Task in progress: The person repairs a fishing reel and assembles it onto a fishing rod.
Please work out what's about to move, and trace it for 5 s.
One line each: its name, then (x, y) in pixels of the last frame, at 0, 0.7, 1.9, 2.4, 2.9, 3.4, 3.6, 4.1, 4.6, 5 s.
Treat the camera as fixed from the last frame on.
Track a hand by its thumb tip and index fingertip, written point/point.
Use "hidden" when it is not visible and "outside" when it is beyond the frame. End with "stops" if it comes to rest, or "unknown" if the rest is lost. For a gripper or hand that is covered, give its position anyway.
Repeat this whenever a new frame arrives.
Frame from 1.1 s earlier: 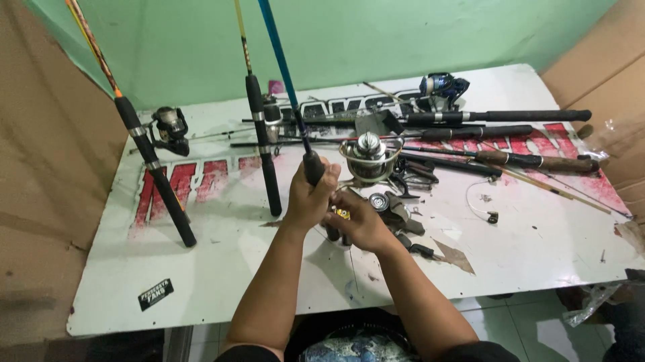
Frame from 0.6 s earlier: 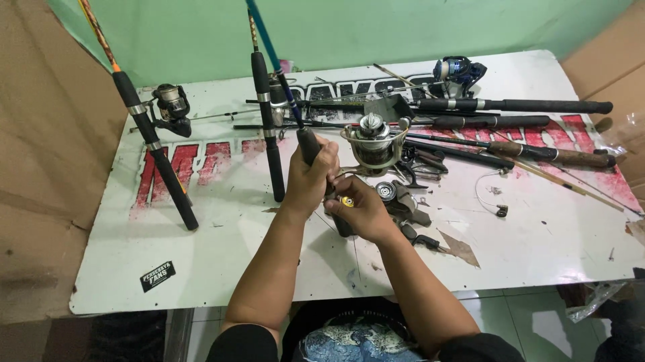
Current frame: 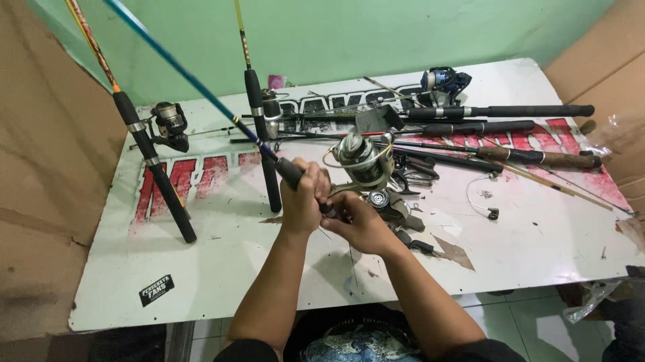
blue fishing rod with black grip: (268, 153) (244, 177) (249, 183) (252, 183) (258, 182) stops
silver spinning reel: (363, 161) (346, 172) (348, 171) (353, 173) stops
left hand: (314, 169)/(310, 180) (302, 182)/(300, 198) (306, 185)/(304, 202) (309, 186)/(308, 200) stops
right hand: (326, 223)/(331, 207) (332, 231)/(327, 219) (335, 232)/(335, 216) (336, 233)/(337, 223) (342, 234)/(340, 222) (341, 236)/(342, 219) (344, 231)/(339, 221) (340, 234)/(340, 222) (344, 233)/(340, 217) (347, 233)/(342, 218)

